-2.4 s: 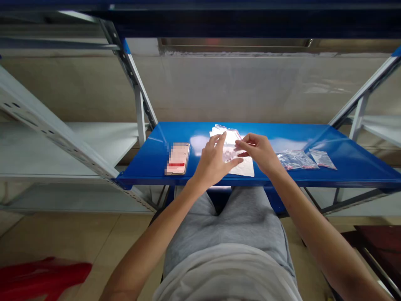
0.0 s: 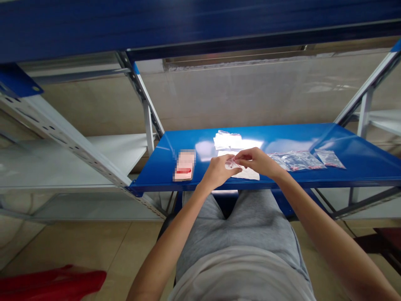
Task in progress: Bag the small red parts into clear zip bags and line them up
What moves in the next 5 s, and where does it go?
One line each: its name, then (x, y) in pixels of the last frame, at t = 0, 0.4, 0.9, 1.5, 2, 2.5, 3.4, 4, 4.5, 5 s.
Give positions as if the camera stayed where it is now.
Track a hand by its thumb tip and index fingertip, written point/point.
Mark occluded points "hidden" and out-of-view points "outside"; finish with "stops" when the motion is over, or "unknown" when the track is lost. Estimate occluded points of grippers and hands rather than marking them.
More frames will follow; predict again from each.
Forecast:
clear zip bag: (231, 165) (231, 165) (231, 165) (230, 164) (230, 164) (229, 168) (224, 168) stops
left hand: (242, 171)/(239, 158) (242, 170)/(237, 157) (241, 170)/(237, 157) (242, 168)/(236, 156) (241, 169)/(237, 157) (241, 168)/(234, 158) (236, 163)/(228, 157) (239, 168)/(232, 158) stops
right hand: (236, 162)/(234, 164) (252, 155)/(248, 154) (251, 154)/(249, 155) (249, 154)/(245, 156) (249, 157)/(246, 158) (242, 153)/(243, 156) (247, 159)/(246, 159) (246, 155)/(246, 156) (239, 156)/(235, 156) (247, 159)/(243, 159)

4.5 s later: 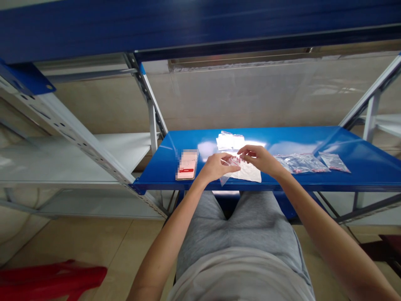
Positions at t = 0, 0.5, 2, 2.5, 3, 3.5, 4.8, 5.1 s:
clear zip bag: (227, 169) (226, 169) (225, 169) (225, 169) (226, 169) (227, 170) (233, 164) (235, 162)
left hand: (241, 169)/(235, 159) (239, 167)/(233, 158) (239, 166)/(233, 157) (238, 166)/(232, 157) (239, 166)/(233, 157) (241, 167)/(236, 160) (231, 152)/(229, 154) (232, 153)/(230, 155)
right hand: (241, 156)/(238, 156) (249, 159)/(245, 159) (246, 152)/(244, 156) (246, 160)/(245, 160) (246, 159)/(244, 160) (236, 159)/(235, 163) (239, 154)/(240, 155) (239, 153)/(243, 156)

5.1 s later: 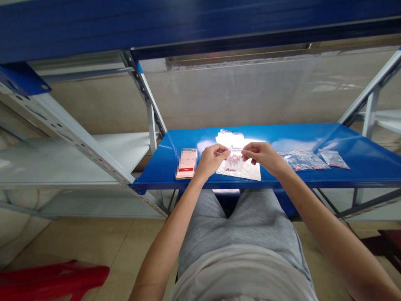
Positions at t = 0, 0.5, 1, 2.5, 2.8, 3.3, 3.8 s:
clear zip bag: (234, 161) (235, 161) (235, 162) (235, 165) (235, 165) (252, 167) (320, 165)
left hand: (231, 151)/(229, 154) (231, 151)/(229, 153) (234, 153)/(232, 156) (237, 153)/(234, 157) (236, 154)/(237, 155) (246, 160)/(246, 161) (294, 161)/(295, 157)
right hand: (239, 151)/(242, 154) (238, 151)/(241, 153) (237, 150)/(240, 152) (234, 155)/(238, 159) (235, 155)/(239, 160) (247, 159)/(249, 165) (300, 172)/(297, 172)

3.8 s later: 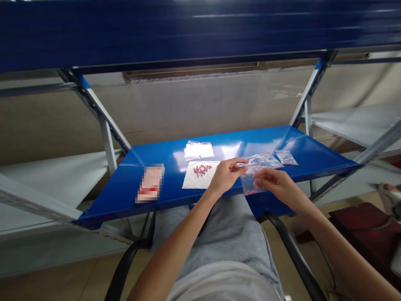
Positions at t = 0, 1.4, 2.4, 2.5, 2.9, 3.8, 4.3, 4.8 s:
clear zip bag: (253, 179) (296, 155) (298, 161) stops
clear zip bag: hidden hidden (210, 153) (211, 157) (197, 163) (193, 166) (189, 169) (192, 177)
left hand: (250, 169)/(252, 165) (291, 156)/(288, 154) (206, 156)/(211, 154) (205, 162)/(211, 158) (202, 170)/(197, 153) (200, 166)/(195, 156) (195, 171)/(191, 160) (196, 182)/(194, 171)
right hand: (256, 180)/(256, 179) (298, 156)/(298, 156) (219, 147)/(219, 147) (216, 148)/(217, 146) (199, 160)/(205, 161) (194, 160)/(196, 168) (205, 169)/(205, 170) (207, 173)/(207, 175)

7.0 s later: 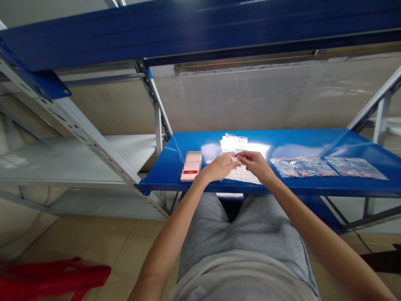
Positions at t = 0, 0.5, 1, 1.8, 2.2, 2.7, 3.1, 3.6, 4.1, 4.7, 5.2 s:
left hand: (240, 162)/(240, 158) (233, 161)/(228, 153) (235, 166)/(230, 158) (236, 165)/(230, 157) (237, 166)/(230, 158) (240, 170)/(237, 164) (238, 168)/(233, 161) stops
right hand: (236, 157)/(234, 158) (237, 167)/(237, 168) (240, 160)/(240, 163) (237, 165)/(236, 166) (239, 164)/(236, 166) (235, 161)/(236, 166) (241, 164)/(240, 165) (241, 162)/(240, 164) (235, 159)/(235, 165) (241, 165)/(241, 165) (241, 159)/(240, 162)

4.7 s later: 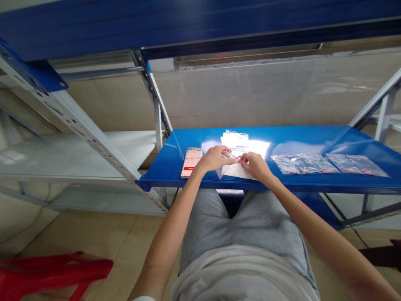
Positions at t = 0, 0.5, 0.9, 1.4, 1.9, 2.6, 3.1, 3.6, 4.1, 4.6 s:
clear zip bag: (224, 166) (225, 167) (227, 166) (231, 164) (235, 161) (239, 161) (239, 161) (237, 163) (243, 164) (242, 164)
left hand: (238, 162)/(233, 155) (238, 163)/(233, 155) (240, 164)/(237, 154) (236, 156)/(235, 151) (232, 150)/(232, 152) (238, 151)/(237, 151) (239, 152)/(238, 153) (241, 154)/(240, 156) (242, 156)/(242, 154) (241, 155)/(240, 157)
right hand: (242, 161)/(241, 162) (242, 155)/(241, 158) (237, 154)/(238, 162) (237, 157)/(240, 162) (243, 152)/(245, 153) (245, 150)/(245, 152) (244, 150)/(245, 155) (241, 154)/(242, 158) stops

